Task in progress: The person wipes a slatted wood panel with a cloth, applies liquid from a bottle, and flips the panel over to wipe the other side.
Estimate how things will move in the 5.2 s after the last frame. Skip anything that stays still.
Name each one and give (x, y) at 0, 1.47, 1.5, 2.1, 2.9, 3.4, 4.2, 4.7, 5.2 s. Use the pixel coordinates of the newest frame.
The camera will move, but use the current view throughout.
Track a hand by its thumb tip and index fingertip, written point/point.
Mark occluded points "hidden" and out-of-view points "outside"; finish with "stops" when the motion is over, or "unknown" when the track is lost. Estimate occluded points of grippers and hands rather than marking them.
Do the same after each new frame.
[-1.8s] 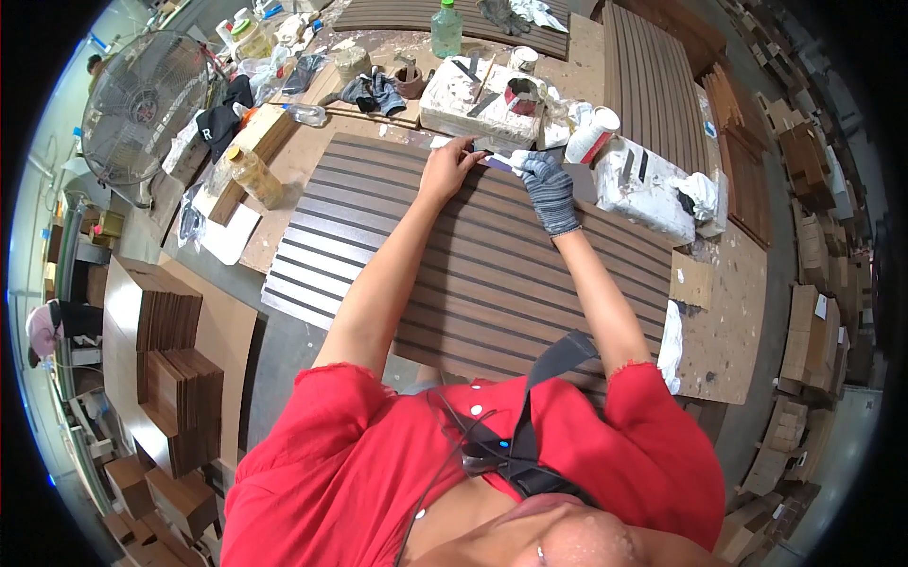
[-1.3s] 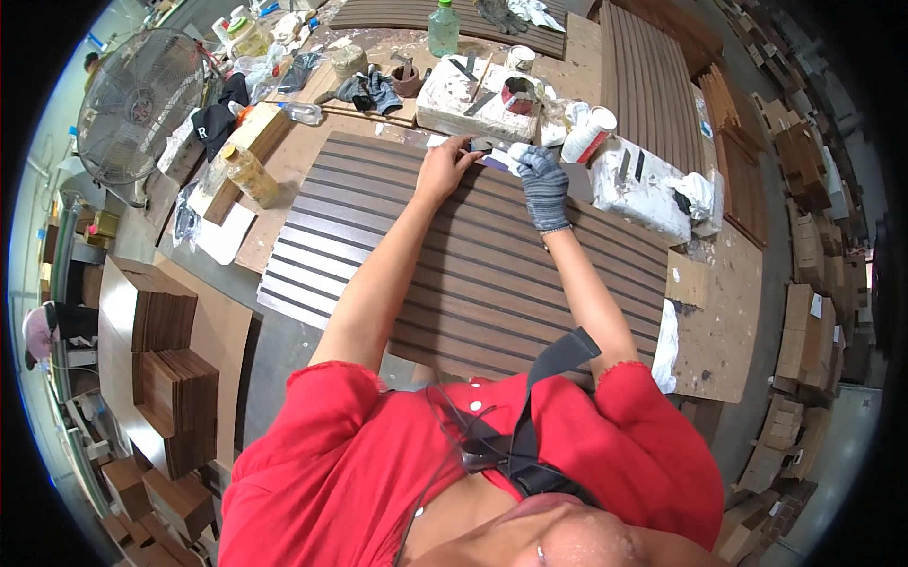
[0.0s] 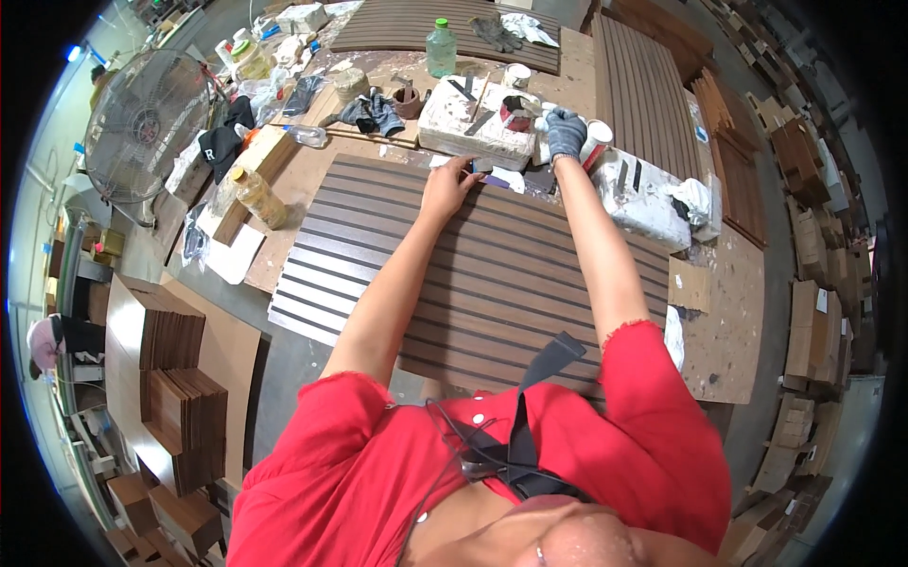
small blue sanding block: (481, 166) (612, 287) (614, 290) (565, 320) (586, 330) (570, 300) (586, 271) (518, 223) (377, 158)
left hand: (479, 174)/(473, 157) (607, 299)/(612, 284) (606, 304)/(611, 288) (554, 360)/(551, 317) unknown
right hand: (547, 111)/(547, 115) (619, 301)/(609, 285) (619, 303)/(610, 288) (576, 329)/(570, 309) (604, 334)/(587, 330) (585, 308)/(565, 297) (604, 281)/(583, 269) (537, 231)/(516, 221) (389, 163)/(373, 158)

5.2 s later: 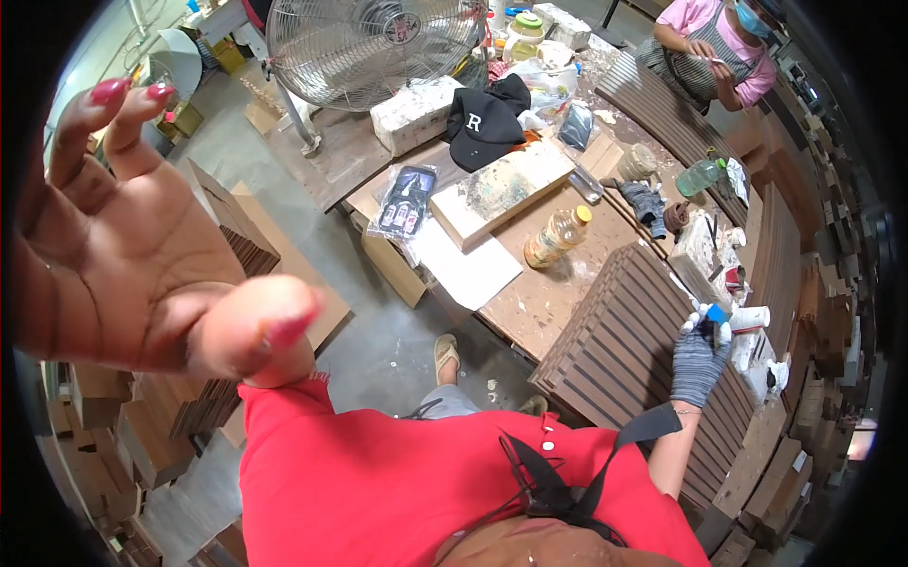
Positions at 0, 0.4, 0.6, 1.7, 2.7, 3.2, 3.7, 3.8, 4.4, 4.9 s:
small blue sanding block: (717, 313) hidden hidden (693, 557) (715, 545) (721, 535) (727, 524) (731, 516) (732, 518) (748, 509)
right hand: (725, 327)/(714, 310) (718, 334)/(707, 316) (723, 356)/(714, 337) (686, 564)/(692, 558) (709, 551)/(715, 544) (718, 542)/(727, 530) (720, 536)/(729, 525) (723, 525)/(729, 516) (727, 526)/(731, 524) (743, 515)/(745, 512)

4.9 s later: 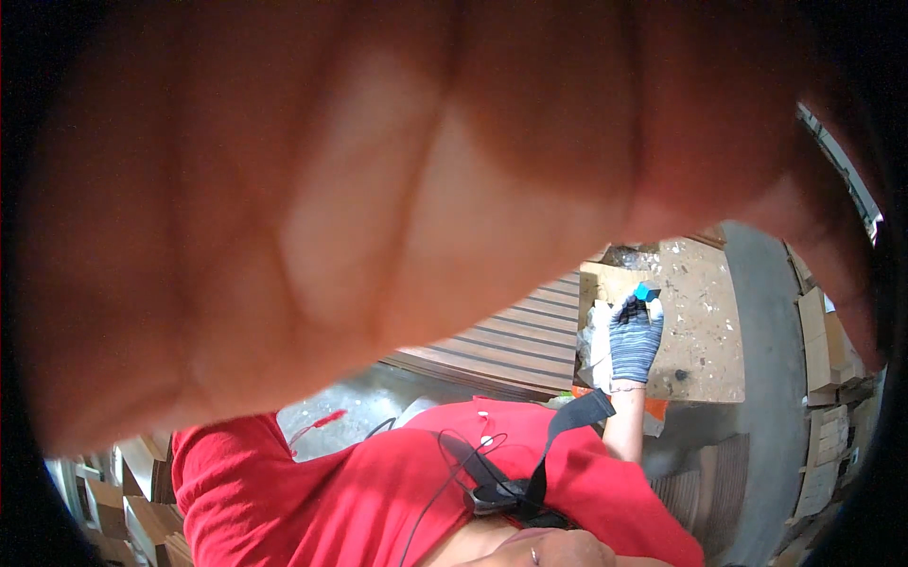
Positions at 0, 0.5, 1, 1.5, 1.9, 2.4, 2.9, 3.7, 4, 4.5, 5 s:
slatted wood panel: (482, 337) (482, 337) (482, 337) (482, 337) (482, 337) (433, 239) (434, 269) stops
small blue sanding block: (645, 292) (636, 282) (625, 271) (607, 293) (594, 278) (575, 239) (571, 238) (567, 257) (566, 257) (564, 260) (561, 272)
right hand: (654, 306)/(642, 297) (637, 273)/(629, 264) (634, 282)/(624, 271) (617, 303)/(611, 289) (601, 287)/(592, 272) (578, 241)/(579, 231) (573, 239)/(575, 230) (571, 260)/(573, 248) (572, 265)/(573, 250) (571, 268)/(572, 253) (568, 280)/(569, 264)

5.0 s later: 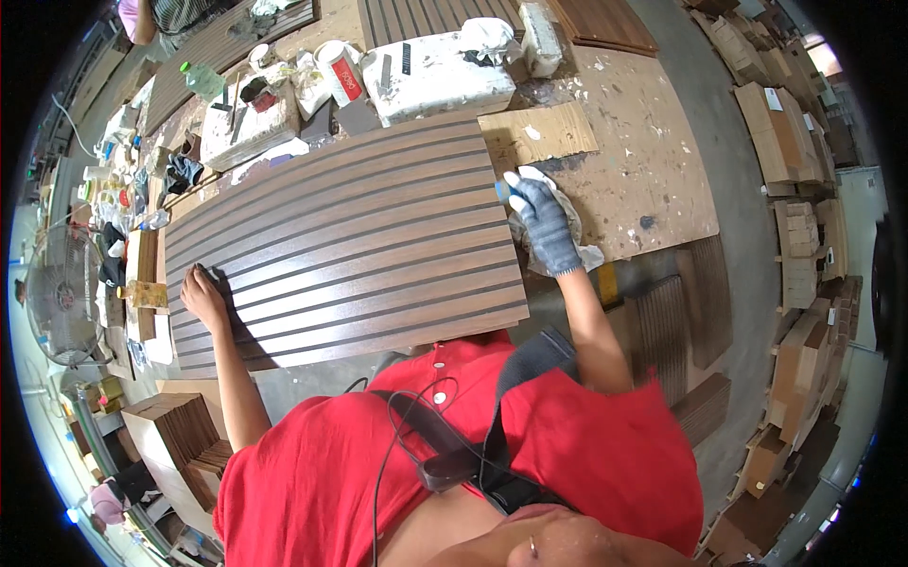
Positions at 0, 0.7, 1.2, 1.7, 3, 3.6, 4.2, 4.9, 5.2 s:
small blue sanding block: (504, 190) (521, 236) (521, 251) (527, 264) (539, 284) (538, 309) (549, 310) (546, 324) (542, 313)
right hand: (516, 199)/(512, 177) (532, 245)/(529, 223) (534, 262)/(533, 239) (537, 275)/(535, 252) (552, 298)/(555, 275) (546, 320)/(547, 300) (568, 311)/(547, 299) (551, 348)/(544, 324) (539, 323)/(553, 313)

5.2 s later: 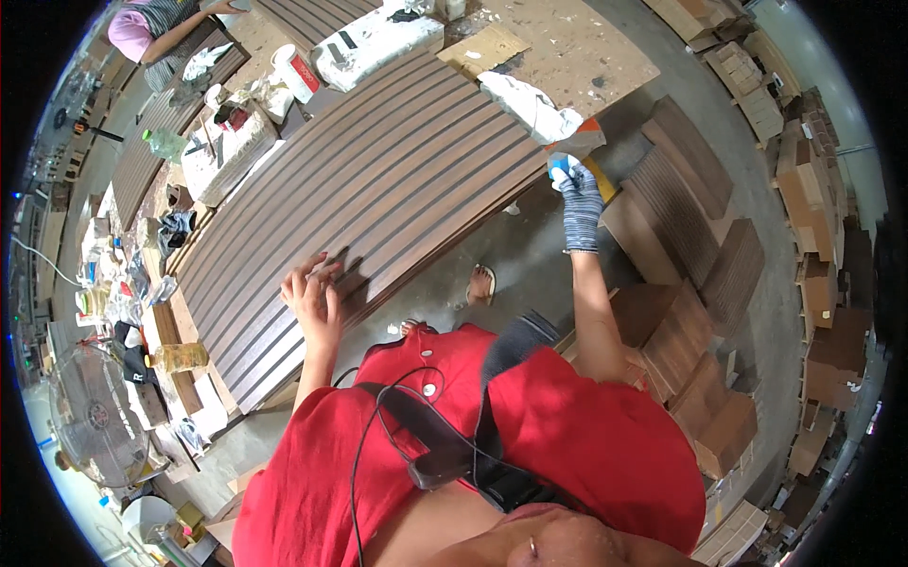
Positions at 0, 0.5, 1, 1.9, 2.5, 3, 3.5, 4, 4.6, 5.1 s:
small blue sanding block: (558, 166) (556, 168) (539, 176) (494, 212) (437, 256) (392, 291) (383, 295) (389, 281) (420, 237) (495, 125)
left hand: (328, 287)/(335, 271) (326, 284)/(331, 268) (325, 283)/(328, 267) (325, 282)/(329, 268) (217, 346)/(212, 331) (218, 391)/(211, 381) (227, 401)/(220, 391) (240, 406)/(233, 394) (244, 411)/(243, 397) (247, 414)/(253, 406)
right hand: (560, 173)/(566, 163) (552, 179)/(562, 169) (532, 188)/(545, 180) (491, 226)/(500, 213) (439, 266)/(445, 250) (396, 301)/(397, 287) (385, 309)/(389, 294) (387, 292)/(391, 279) (423, 250)/(424, 227) (500, 127)/(501, 120)

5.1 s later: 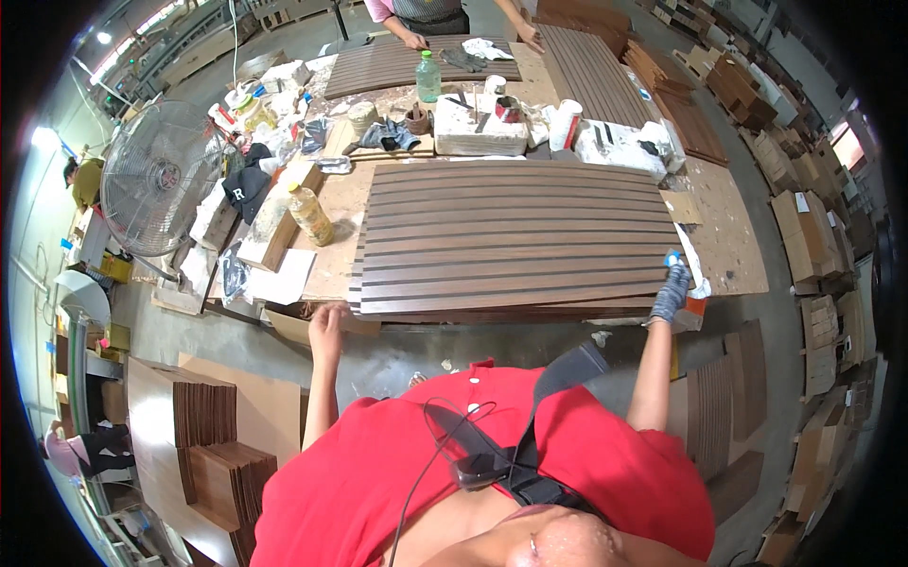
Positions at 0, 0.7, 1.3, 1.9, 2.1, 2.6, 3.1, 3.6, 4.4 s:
slatted wood panel: (522, 230) (529, 237) (543, 240) stops
small blue sanding block: (671, 259) (687, 264) (703, 275) (599, 290) (460, 315) (394, 321) (416, 322) (461, 320) (480, 323)
left hand: (334, 307)/(343, 307) (352, 294)/(369, 323) (385, 300)/(382, 329) (365, 322)/(377, 324) (341, 351)/(345, 356) (322, 365)/(327, 368) (325, 358)/(331, 359) (337, 316)/(339, 330) (385, 243)/(382, 228)
right hand: (675, 263)/(675, 259) (696, 260)/(691, 263) (709, 269)/(705, 277) (599, 290)/(599, 281) (456, 321)/(476, 306) (388, 329)/(395, 318) (407, 331)/(426, 319) (449, 328)/(470, 321) (469, 331)/(491, 324)

